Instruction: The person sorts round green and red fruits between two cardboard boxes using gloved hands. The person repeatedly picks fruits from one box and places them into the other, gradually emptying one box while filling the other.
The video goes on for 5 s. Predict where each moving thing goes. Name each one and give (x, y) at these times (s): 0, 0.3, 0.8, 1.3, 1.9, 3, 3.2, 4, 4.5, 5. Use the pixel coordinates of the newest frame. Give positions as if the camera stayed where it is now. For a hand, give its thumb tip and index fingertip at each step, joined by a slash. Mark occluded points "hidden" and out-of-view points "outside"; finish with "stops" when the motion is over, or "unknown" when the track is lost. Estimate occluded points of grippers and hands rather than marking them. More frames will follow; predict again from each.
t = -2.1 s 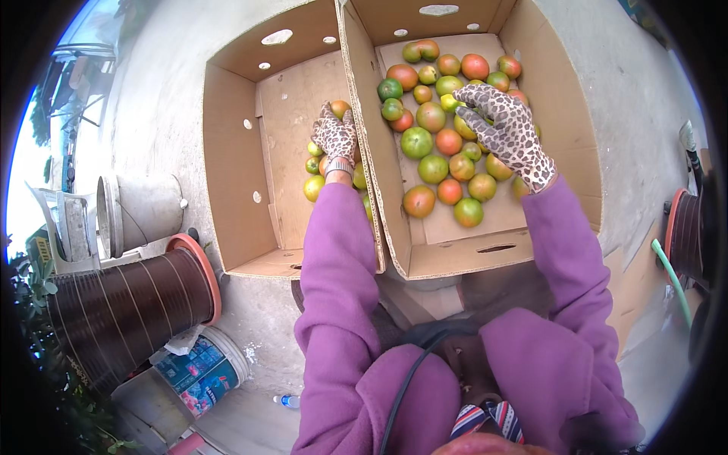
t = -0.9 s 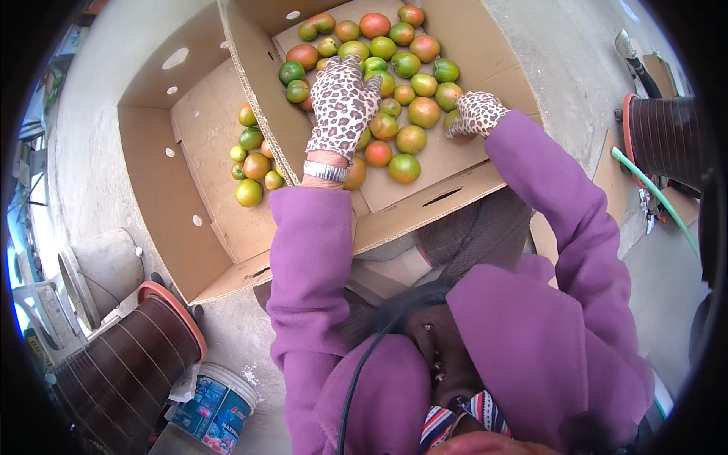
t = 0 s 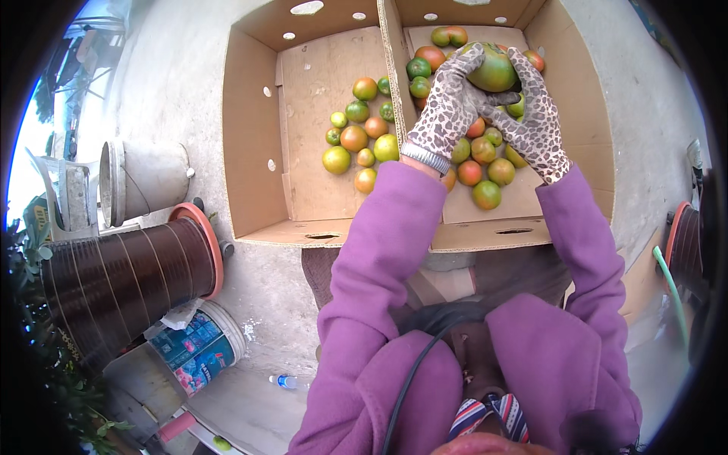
large green-red tomato: (491, 68) (349, 30) (337, 99) stops
green-orange tomato: (516, 155) (516, 155) (516, 155) (516, 155) (515, 152) (512, 67) (475, 42) (316, 124) stops
left hand: (476, 50)/(492, 51) (329, 34)/(325, 20) (337, 108)/(331, 84) (454, 30)/(424, 4) (481, 77)/(469, 54) (507, 58)/(509, 53) (456, 21)/(462, 13) (306, 113)/(285, 106) (493, 78)/(473, 49) (480, 74)/(464, 51)
right hand: (487, 101)/(509, 54) (520, 88)/(526, 64) (503, 109)/(502, 92) (529, 75)/(527, 68) (512, 136)/(509, 131) (510, 98)/(533, 62) (528, 89)/(534, 64) (533, 88)/(537, 72) (534, 98)/(541, 80) (525, 139)/(530, 114)

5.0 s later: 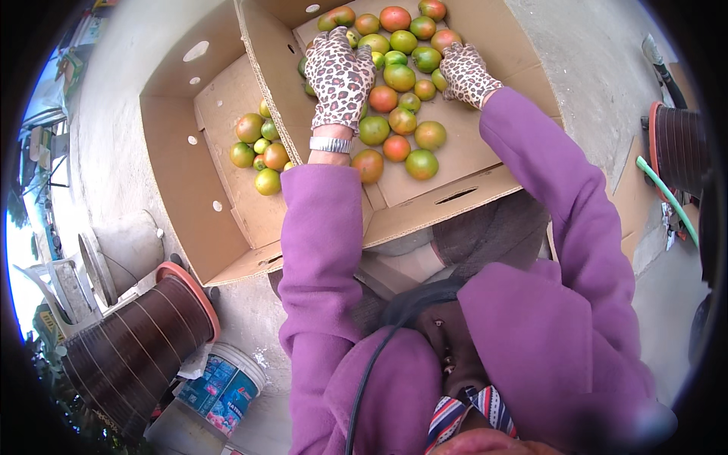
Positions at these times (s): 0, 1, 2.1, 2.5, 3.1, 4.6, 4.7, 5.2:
yellow-green tomato: (441, 78) (361, 16) (261, 153) (249, 176) stops
green tomato: (467, 68) (467, 68) (467, 68) (464, 71) (435, 41) hidden (230, 171) (230, 171)
olive-green blushed tomato: (468, 97) (468, 97) (468, 97) (468, 97) (468, 97) (468, 97) (468, 97) (435, 66)
left hand: (368, 47)/(344, 31) (351, 11)/outside (229, 95)/(209, 91) (368, 57)/(347, 41) (381, 46)/(365, 39) (180, 111)/(169, 113) (243, 40)/(223, 37) (395, 65)/(357, 44)
right hand: (451, 92)/(449, 65) (413, 42)/outside (468, 19)/(461, 6) (461, 66)/(465, 57) (426, 53)/(439, 34) (450, 55)/(451, 39) (462, 83)/(460, 60) (437, 84)/(437, 46)

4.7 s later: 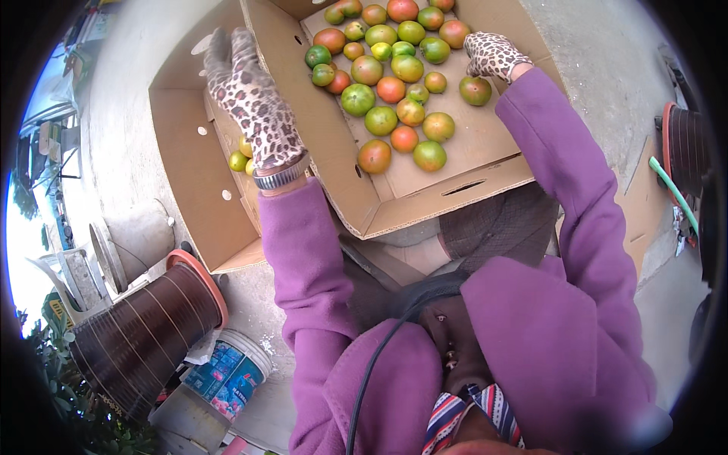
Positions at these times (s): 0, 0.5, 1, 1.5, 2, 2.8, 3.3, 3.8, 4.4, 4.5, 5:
olive-green blushed tomato: (475, 91) (443, 55) (283, 27) (233, 121) stops
red-green tomato: (454, 33) (454, 33) (454, 33) hidden hidden (458, 34) (442, 20) (346, 5) (253, 89) (266, 88) (261, 90)
left hand: (243, 34)/(225, 32) (400, 54)/(362, 33) (290, 15)/(281, 17) (236, 108)/(224, 126) (221, 118)/(208, 131) (458, 76)/(440, 47) (441, 38)/(397, 23) outside (256, 81)/(244, 90) (266, 79)/(255, 93) (248, 52)/(221, 60)
right hand: (472, 74)/(470, 50) (445, 73)/(445, 35) (425, 31)/outside (435, 50)/(427, 35) (435, 50)/(430, 34) (468, 35)/(456, 16) (442, 37)/(452, 4) (439, 23)/outside (440, 53)/(435, 37) (444, 57)/(438, 41) (445, 54)/(446, 36)

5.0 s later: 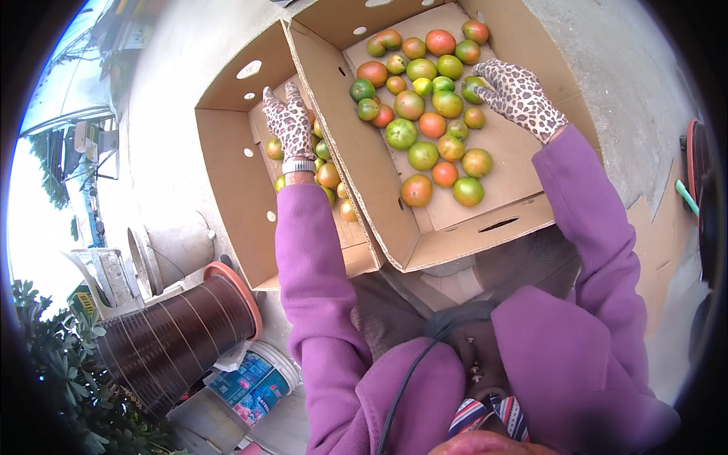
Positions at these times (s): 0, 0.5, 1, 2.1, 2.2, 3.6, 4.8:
glossy green tomato: (474, 89) (465, 73) (454, 55) (290, 131) stops
small orange-green tomato: (474, 117) (474, 117) (474, 117) (474, 117) (474, 117) (449, 77) (276, 170)
left hand: (292, 85)/(266, 90) (461, 90)/(434, 66) (464, 68)/(452, 61) (292, 140)/(282, 122) (290, 139)/(279, 122) (466, 75)/(446, 62) (252, 138)/(237, 143)
right hand: (479, 89)/(478, 70) (472, 93)/(461, 77) (456, 72)/(456, 40) (463, 98)/(453, 76) (463, 97)/(452, 76) (458, 87)/(455, 56) (462, 95)/(456, 74)

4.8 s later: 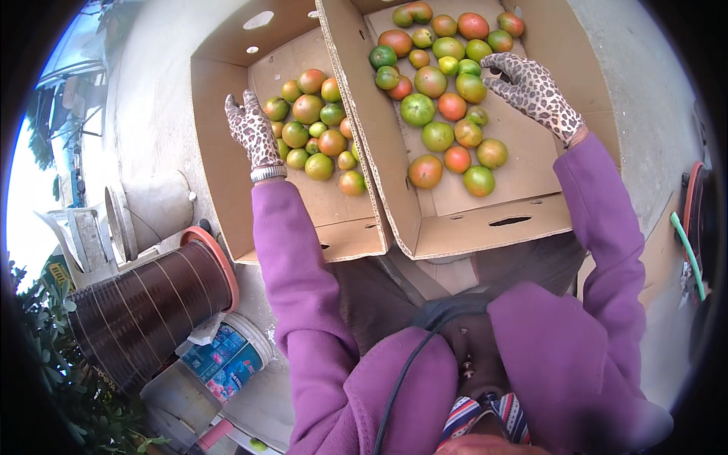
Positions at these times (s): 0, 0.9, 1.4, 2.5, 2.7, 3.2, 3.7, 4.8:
lobed yellow-green tomato: (469, 130) (469, 130) (478, 125) (490, 71) (484, 53) (256, 63) (264, 123) (261, 126)
left hand: (256, 89)/(238, 94) (467, 63)/(439, 36) (465, 75)/(443, 53) (485, 76)/(454, 49) (501, 79)/(465, 41) (274, 69)/(260, 65) (269, 130)/(251, 127) (481, 102)/(467, 78)
right hand: (494, 83)/(491, 61) (491, 119)/(481, 106) (504, 120)/(489, 101) (496, 67)/(495, 55) (505, 45)/(493, 39) (531, 69)/(527, 53) (514, 101)/(512, 88) (510, 44)/(500, 26)

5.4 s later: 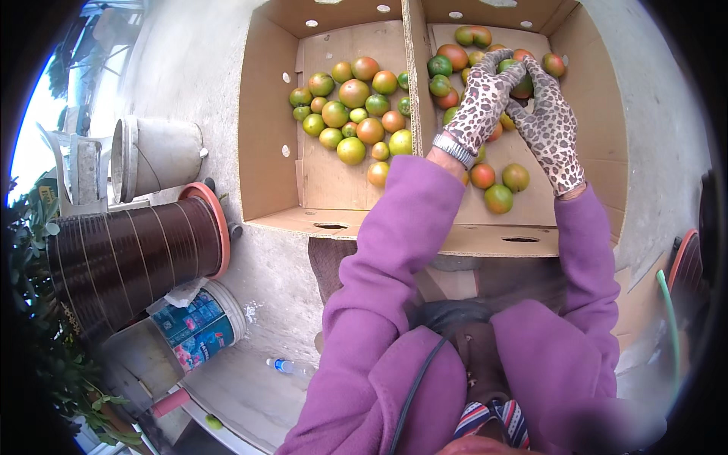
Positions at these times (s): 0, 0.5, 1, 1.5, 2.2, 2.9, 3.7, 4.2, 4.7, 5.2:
dark green blushed tomato: (516, 77) (352, 73) (321, 114) (301, 142) stops
red and green tomato: (554, 65) (554, 65) (554, 65) (554, 65) (549, 76) (377, 135) (332, 162) (313, 174) stops
left hand: (524, 69)/(515, 57) (357, 67)/(337, 59) (295, 137)/(277, 128) (487, 77)/(477, 49) (495, 107)/(488, 81) (379, 122)/(372, 101) (333, 116)/(320, 112) (440, 168)/(419, 145) (434, 178)/(419, 157) (434, 185)/(418, 165)
right hand: (511, 97)/(531, 60) (521, 105)/(522, 81) (510, 114)/(510, 97) (511, 132)/(512, 117) (549, 84)/(545, 71) (477, 203)/(500, 172) (481, 186)/(493, 167) (472, 192)/(481, 188) (475, 182)/(478, 172) (516, 176)/(508, 150)

